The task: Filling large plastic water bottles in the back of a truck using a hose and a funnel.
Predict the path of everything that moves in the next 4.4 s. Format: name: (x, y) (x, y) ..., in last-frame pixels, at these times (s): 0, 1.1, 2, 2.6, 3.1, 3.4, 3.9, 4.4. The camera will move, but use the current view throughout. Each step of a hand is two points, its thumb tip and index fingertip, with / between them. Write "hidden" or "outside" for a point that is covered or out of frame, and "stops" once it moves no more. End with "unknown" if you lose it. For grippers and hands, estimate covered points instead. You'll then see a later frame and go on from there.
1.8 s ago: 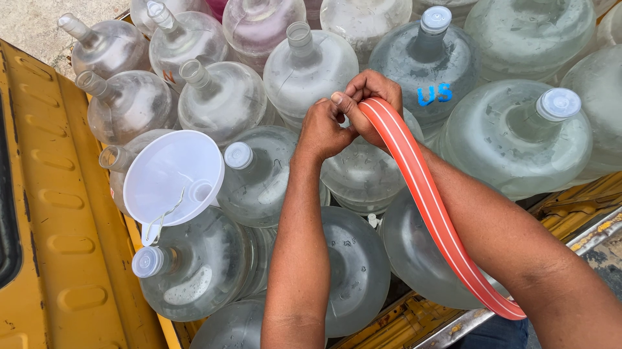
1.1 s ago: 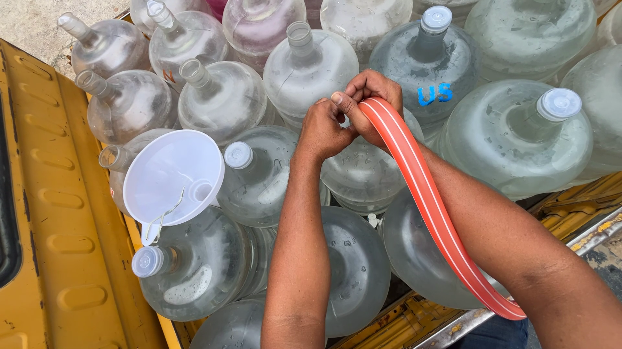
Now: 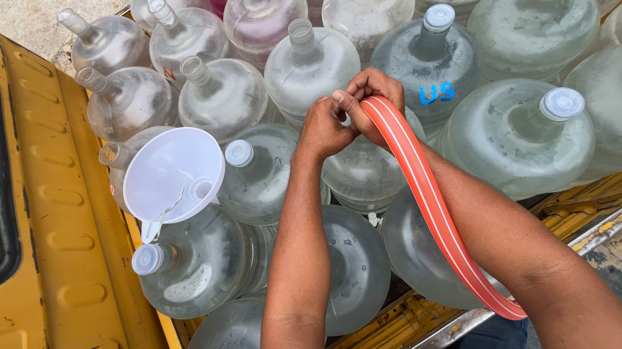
orange flat hose with white stripes: (431, 200) (427, 201) (419, 188) (433, 197) (435, 198) (433, 200) (426, 194) (426, 191)
left hand: (361, 128)/(348, 118) (359, 124)/(348, 115) (357, 121)/(352, 104) (364, 124)/(359, 110) (367, 127)/(360, 114) (368, 129)/(360, 114) (362, 123)/(357, 109) (363, 123)/(357, 107)

